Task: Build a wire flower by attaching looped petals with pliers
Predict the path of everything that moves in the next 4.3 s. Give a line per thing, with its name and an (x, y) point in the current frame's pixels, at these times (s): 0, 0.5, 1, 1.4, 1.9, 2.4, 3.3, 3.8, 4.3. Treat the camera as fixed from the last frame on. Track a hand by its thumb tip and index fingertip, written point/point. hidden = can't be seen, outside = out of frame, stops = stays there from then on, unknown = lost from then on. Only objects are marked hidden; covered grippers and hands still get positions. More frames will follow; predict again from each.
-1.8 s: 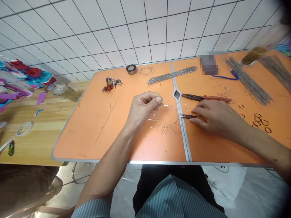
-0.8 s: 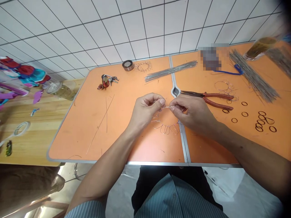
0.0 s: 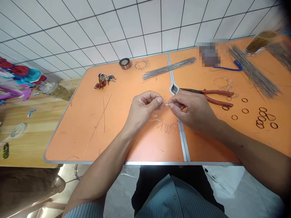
looped wire flower: (167, 118) (167, 120) (167, 117) (166, 111) (164, 110) (164, 109) (165, 113) (167, 119) (166, 119)
yellow-handled pliers: hidden hidden hidden (188, 115) (194, 116) (199, 118) (193, 115) (185, 106) (181, 106)
left hand: (168, 97)/(162, 103) (168, 96)/(163, 101) (168, 97)/(162, 101) (162, 94)/(156, 98) (161, 92)/(155, 97) (159, 91)/(154, 96) (160, 92)/(155, 96) (163, 96)/(158, 100) (162, 95)/(158, 100)
right hand: (173, 104)/(173, 110) (169, 104)/(169, 109) (169, 103)/(170, 108) (195, 109)/(194, 106) (197, 119)/(203, 118) (193, 120)/(203, 119) (185, 115)/(184, 123) (179, 110)/(183, 114) (176, 110)/(183, 115)

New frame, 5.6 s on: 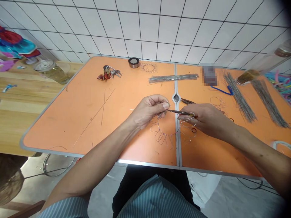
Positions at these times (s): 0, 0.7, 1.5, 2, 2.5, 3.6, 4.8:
looped wire flower: (172, 125) (172, 124) (169, 126) (170, 126) (170, 125) (166, 118) (169, 122)
yellow-handled pliers: (183, 113) (183, 113) (183, 113) (183, 113) (183, 113) (188, 119) hidden
right hand: (178, 116)/(185, 121) (178, 115)/(189, 121) (180, 116)/(186, 119) (179, 117)/(187, 121) (180, 116)/(189, 121) (188, 122)/(191, 121) (173, 114)/(174, 117)

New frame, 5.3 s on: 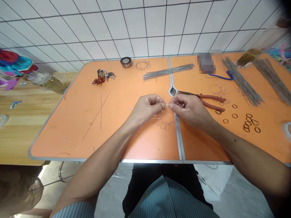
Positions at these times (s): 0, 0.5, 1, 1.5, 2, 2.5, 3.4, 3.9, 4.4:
left hand: (166, 106)/(164, 107) (168, 107)/(165, 106) (170, 107)/(164, 109) (174, 110)/(165, 112) (171, 101)/(164, 105) (166, 104)/(164, 107) (167, 101)/(164, 104) (167, 103)/(163, 105) (167, 107)/(165, 107)
right hand: (170, 106)/(172, 110) (171, 105)/(173, 108) (167, 105)/(168, 106) (167, 104)/(169, 105) (171, 104)/(172, 108) (171, 105)/(173, 109) (172, 100)/(172, 103) (171, 103)/(172, 105) (171, 110)/(174, 112)

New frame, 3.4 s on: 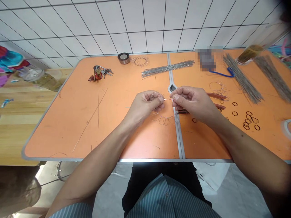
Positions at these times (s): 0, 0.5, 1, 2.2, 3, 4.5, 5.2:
looped wire flower: (167, 111) (167, 112) (165, 114) (118, 72) (118, 74) (151, 95) (165, 95)
short straight wire piece: (130, 107) (130, 107) (130, 107) (131, 110) (133, 110) (155, 115) (155, 115)
left hand: (167, 99)/(164, 102) (167, 101)/(163, 103) (167, 104)/(165, 105) (103, 58)/(100, 65) (105, 59)/(100, 65) (145, 80)/(141, 83) (157, 85)/(153, 86)
right hand: (172, 98)/(172, 101) (171, 101)/(172, 103) (171, 108)/(174, 110) (147, 104)/(147, 106) (149, 103)/(145, 103) (169, 105)/(163, 105) (171, 93)/(173, 97)

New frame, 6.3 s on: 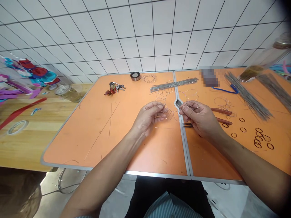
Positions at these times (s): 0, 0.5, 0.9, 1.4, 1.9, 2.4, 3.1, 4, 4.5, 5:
left hand: (166, 106)/(162, 107) (167, 106)/(164, 108) (170, 110)/(166, 111) (171, 112)/(166, 112) (172, 111)/(167, 114) (175, 112)/(169, 114) (172, 110)/(168, 112) (175, 113)/(169, 115) (172, 114)/(166, 115) (176, 115)/(171, 116)
right hand: (181, 106)/(181, 109) (181, 106)/(181, 109) (180, 107)/(181, 110) (181, 107)/(181, 110) (177, 109)/(178, 111) (176, 110)/(178, 113) (176, 109)/(177, 113) (174, 113)/(178, 112) (174, 113)/(178, 113) (173, 114)/(177, 114)

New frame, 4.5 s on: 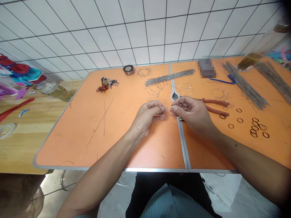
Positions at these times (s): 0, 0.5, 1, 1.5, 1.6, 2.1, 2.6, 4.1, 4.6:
looped wire flower: (168, 100) (167, 101) (167, 101) (164, 101) (164, 101) (167, 100) (169, 104) (169, 116) (169, 117)
left hand: (167, 108)/(162, 110) (172, 108)/(167, 110) (170, 109)/(166, 111) (170, 108)/(166, 110) (170, 108)/(166, 111) (166, 101)/(161, 101) (167, 99)/(164, 104) (171, 108)/(166, 111) (168, 108)/(166, 110)
right hand: (170, 107)/(174, 107) (169, 108)/(173, 108) (171, 103)/(174, 109) (171, 107)/(175, 110) (172, 107)/(175, 110) (173, 104)/(176, 107) (176, 98)/(174, 99) (171, 109)/(172, 113) (171, 108)/(175, 113)

